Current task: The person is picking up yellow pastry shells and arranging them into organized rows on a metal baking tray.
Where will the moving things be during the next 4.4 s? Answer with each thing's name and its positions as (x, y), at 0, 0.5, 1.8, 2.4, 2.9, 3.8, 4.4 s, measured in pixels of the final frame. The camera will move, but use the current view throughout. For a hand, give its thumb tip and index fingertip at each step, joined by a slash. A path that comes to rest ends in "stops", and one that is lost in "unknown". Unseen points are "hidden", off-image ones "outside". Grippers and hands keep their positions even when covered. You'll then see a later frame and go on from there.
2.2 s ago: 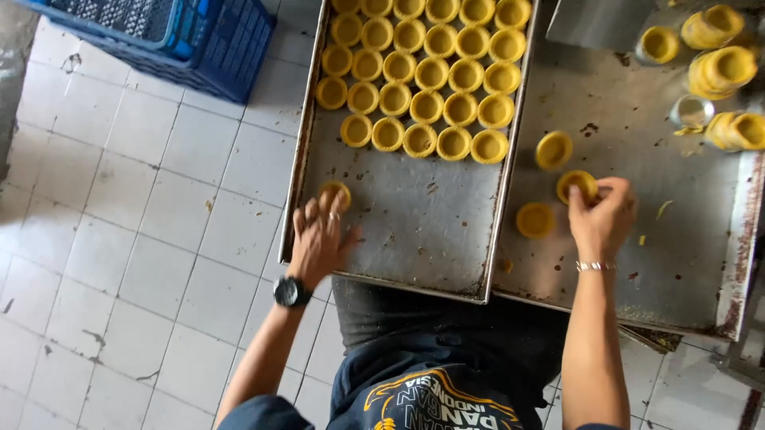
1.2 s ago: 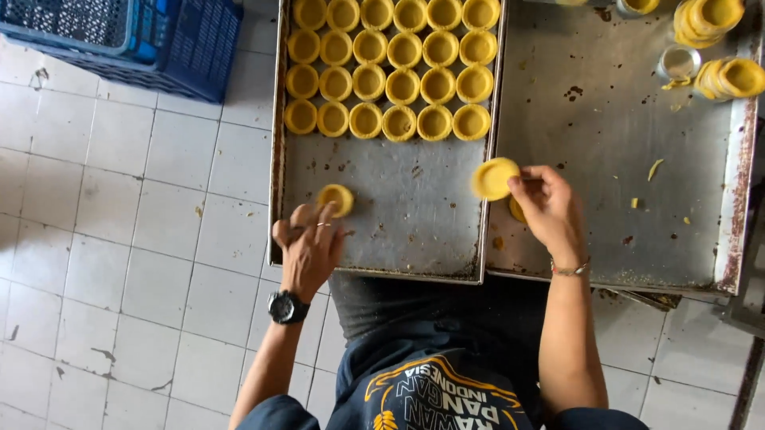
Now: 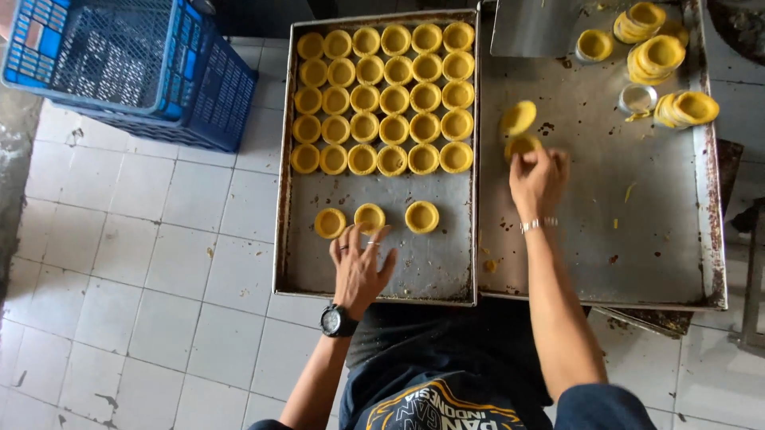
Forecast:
yellow pastry shell: (330, 223) (330, 223) (415, 238) (356, 192) stops
yellow pastry shell: (369, 219) (421, 189) stops
yellow pastry shell: (421, 216) (454, 191) stops
yellow pastry shell: (522, 148) (505, 235) (449, 251) (387, 193) stops
yellow pastry shell: (518, 117) (518, 117) (474, 214) (440, 259) (416, 257) (328, 261) (301, 187)
yellow pastry shell: hidden hidden (511, 138) (519, 146) (432, 238) (349, 269) (320, 189)
yellow pastry shell: hidden hidden hidden hidden hidden (506, 151) (483, 204)
left hand: (395, 251)/(386, 229) (455, 217)/(449, 198) (447, 277)/(441, 243) (397, 213)/(381, 205) (417, 299)/(413, 281) (355, 288)/(345, 277) (352, 224)/(347, 221)
right hand: (516, 157)/(525, 162) (509, 240)/(516, 240) (482, 213)/(492, 207) (525, 153)/(548, 147) (470, 227)/(468, 214) (509, 205)/(518, 199) (490, 201)/(505, 193)

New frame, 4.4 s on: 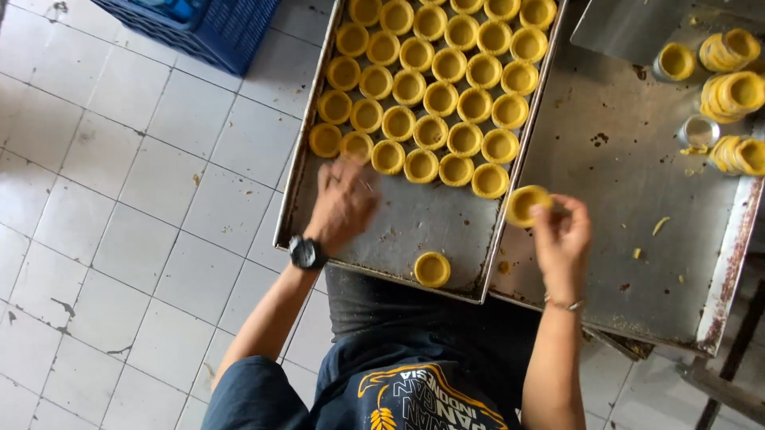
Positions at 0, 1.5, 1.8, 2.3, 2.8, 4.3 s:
yellow pastry shell: (527, 205) (483, 212) stops
yellow pastry shell: hidden (423, 263) (384, 204) (414, 197) stops
yellow pastry shell: hidden hidden hidden (600, 84) (593, 110) (457, 258)
left hand: (381, 195)/(376, 189) (431, 294)/(433, 276) (396, 246)/(396, 215) (417, 265)/(419, 232) (416, 266)/(419, 238) (453, 250)/(447, 259)
right hand: (536, 205)/(552, 199) (517, 242)/(518, 238) (542, 216)/(540, 214) (591, 165)/(603, 163) (594, 115)/(610, 118) (474, 244)/(472, 239)

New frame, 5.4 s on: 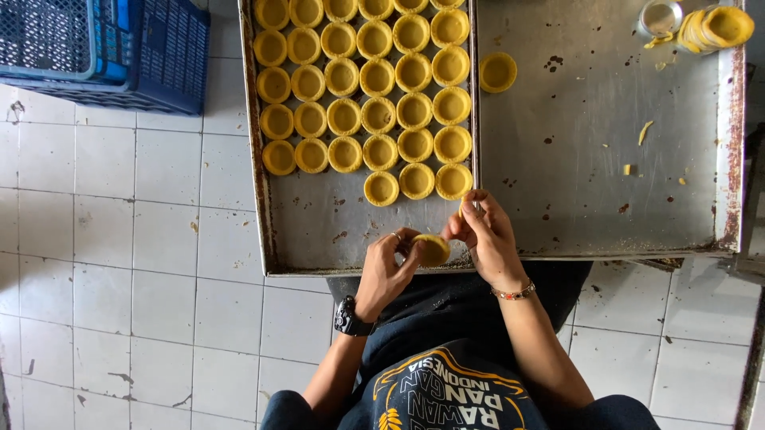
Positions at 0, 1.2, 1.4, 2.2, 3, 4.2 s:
yellow pastry shell: (429, 250) (345, 191) stops
yellow pastry shell: (497, 72) (432, 252) (402, 216) (320, 228) (313, 191) (316, 191)
yellow pastry shell: hidden hidden hidden (521, 34) (510, 155) (404, 241)
left hand: (421, 241)/(424, 243) (375, 224)/(361, 225) (429, 280)/(425, 257) (347, 250)/(330, 230) (351, 229)/(329, 198) (396, 240)/(393, 240)
right hand: (465, 202)/(464, 198) (476, 204)/(479, 189) (495, 193)/(498, 189) (502, 189)/(503, 179) (517, 149)/(527, 143) (482, 203)/(487, 193)

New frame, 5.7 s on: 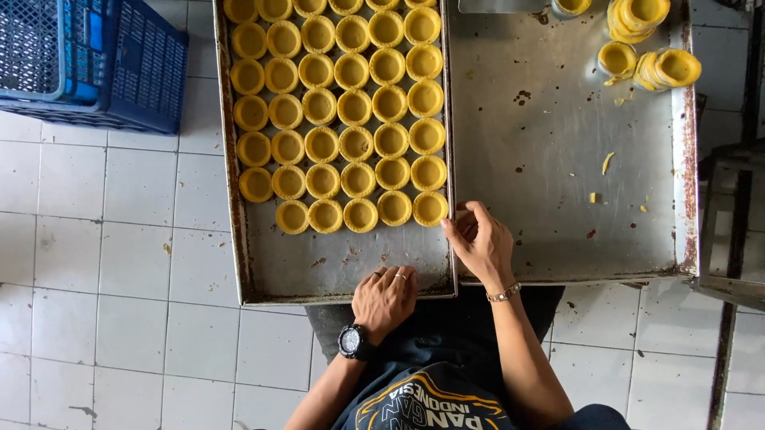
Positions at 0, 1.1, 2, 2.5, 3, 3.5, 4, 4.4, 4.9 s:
yellow pastry shell: hidden (466, 178) (270, 249) (259, 223) stops
left hand: (415, 275)/(410, 278) (406, 278)/(401, 252) (286, 265)/(263, 261) (281, 242)/(249, 231) (341, 262)/(320, 237) (371, 276)/(363, 260) (365, 274)/(360, 265) (366, 272)/(363, 265) (367, 270)/(365, 260)
right hand: (444, 220)/(459, 212) (472, 182)/(478, 182) (487, 198)/(489, 195) (480, 203)/(479, 200) (477, 203)/(474, 201) (476, 201)/(476, 200) (484, 198)/(482, 196) stops

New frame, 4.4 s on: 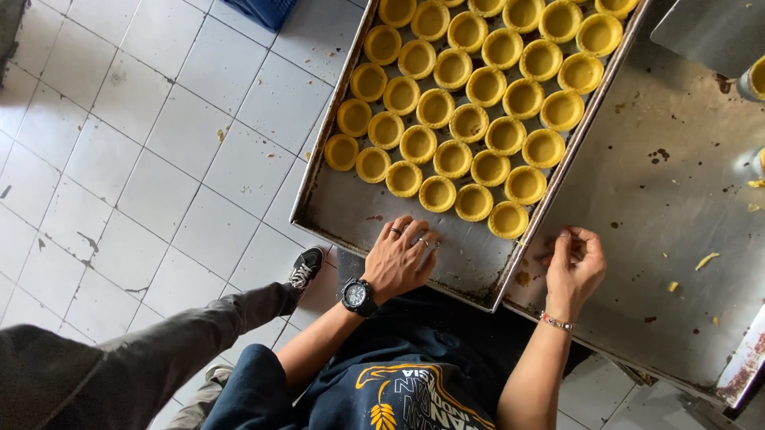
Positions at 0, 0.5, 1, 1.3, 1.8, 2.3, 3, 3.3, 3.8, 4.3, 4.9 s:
yellow pastry shell: hidden hidden hidden hidden (606, 158) (578, 227) (430, 258) (472, 252) (499, 251) stops
yellow pastry shell: hidden hidden hidden hidden hidden hidden hidden hidden (628, 137) (522, 219) (459, 239)
yellow pastry shell: hidden hidden hidden hidden hidden hidden hidden hidden hidden (673, 126) (611, 175)
left hand: (433, 250)/(433, 242) (435, 249)/(438, 239) (437, 248)/(441, 238) (439, 252)/(442, 241) (441, 254)/(442, 242) (438, 252)/(442, 238) (447, 283)/(456, 262) (480, 301)/(498, 265) (494, 313)/(516, 275) (428, 288)/(434, 242) (465, 295)/(469, 252)
right hand: (570, 236)/(570, 233) (570, 236)/(571, 233) (569, 236)/(569, 233) (570, 233)/(568, 231) (618, 172)/(650, 170) (597, 227)/(607, 231) (544, 256)/(550, 256) (549, 256)/(554, 256) (623, 188)/(629, 187) (539, 229)/(551, 210) (614, 175)/(625, 182)

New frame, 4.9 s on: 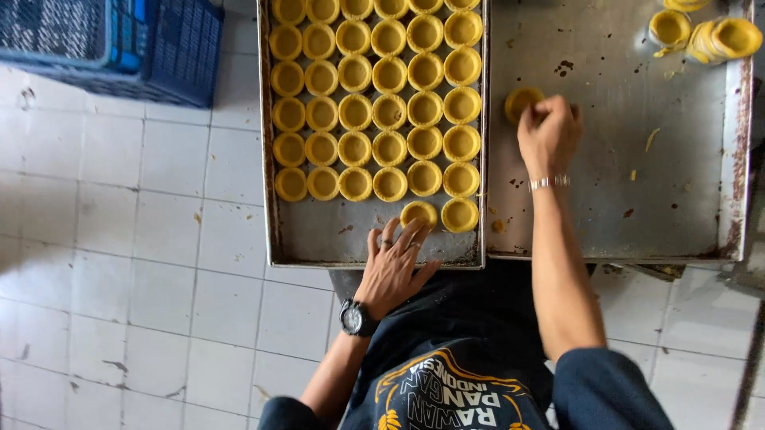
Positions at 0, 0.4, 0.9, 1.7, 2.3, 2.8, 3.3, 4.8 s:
yellow pastry shell: (522, 105) (505, 181) (377, 225) (385, 220) (386, 219) (386, 219) (386, 219) hidden
yellow pastry shell: hidden hidden hidden (513, 112) (414, 232) (328, 230) (350, 219) (349, 218)
yellow pastry shell: hidden hidden hidden (522, 60) (522, 60) (522, 75) (511, 147) (502, 170)
yellow pastry shell: hidden hidden hidden hidden hidden (518, 40) (518, 40) (526, 166)
left hand: (440, 264)/(427, 224) (416, 251)/(405, 210) (396, 262)/(382, 231) (404, 250)/(391, 222) (402, 235)/(402, 219) (351, 245)/(337, 240) (381, 241)/(361, 219) (408, 185)/(395, 170)
right hand: (529, 104)/(540, 106) (518, 183)/(531, 181) (508, 118)/(516, 114) (513, 117)/(526, 107) (437, 205)/(441, 197) (532, 56)/(559, 46) (506, 112)/(532, 111) (533, 164)/(552, 158)

